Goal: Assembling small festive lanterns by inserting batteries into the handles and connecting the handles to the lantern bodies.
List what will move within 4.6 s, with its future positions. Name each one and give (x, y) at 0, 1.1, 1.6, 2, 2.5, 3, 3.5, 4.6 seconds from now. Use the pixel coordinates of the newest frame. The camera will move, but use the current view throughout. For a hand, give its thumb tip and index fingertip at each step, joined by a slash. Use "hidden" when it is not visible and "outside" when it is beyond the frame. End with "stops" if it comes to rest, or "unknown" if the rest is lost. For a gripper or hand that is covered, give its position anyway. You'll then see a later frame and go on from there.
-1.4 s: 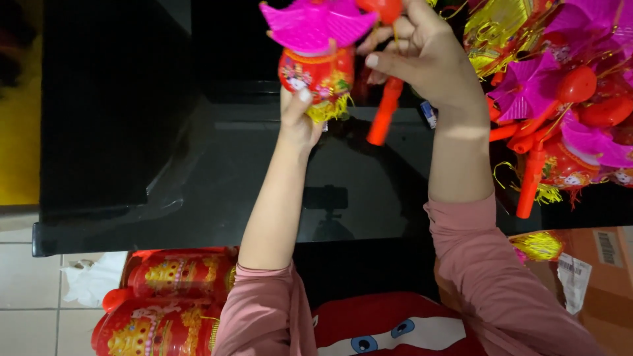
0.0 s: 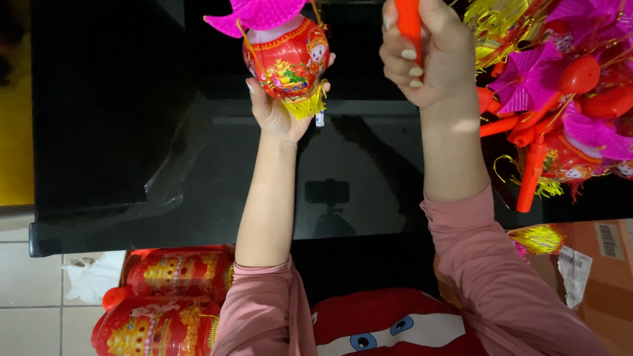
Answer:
red lantern with pink roof and attached red handle: (284, 45) (291, 52) (283, 55) (299, 52) (363, 45) (371, 66) (358, 66) (358, 58)
left hand: (253, 83)/(296, 39) (261, 88)/(301, 45) (256, 93)/(292, 41) (282, 101)/(310, 53) (333, 79)/(326, 40) (379, 108)/(358, 60) (368, 104)/(349, 56) (365, 99)/(353, 52)
right hand: outside/(390, 25) (338, 55)/(348, 67) (351, 73)/(363, 54) (331, 94)/(326, 17) (363, 90)/(398, 26) (382, 107)/(405, 66) (381, 106)/(398, 72) (392, 107)/(394, 61)

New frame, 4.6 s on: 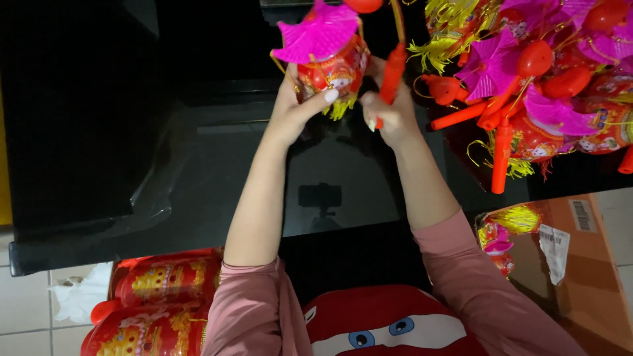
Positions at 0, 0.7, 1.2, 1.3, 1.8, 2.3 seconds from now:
red lantern with pink roof and attached red handle: (327, 55) (348, 83) (342, 96) (346, 97) (327, 78) (371, 61)
left hand: (336, 94)/(322, 50) (332, 118)/(340, 72) (314, 126)/(341, 99) (318, 126)/(344, 97) (312, 111)/(321, 70) (351, 106)/(345, 70)
right hand: (364, 101)/(363, 57) (385, 84)/(384, 79) (375, 90)/(372, 68) (373, 92)/(376, 84) (358, 119)/(354, 73) (391, 91)/(375, 78)

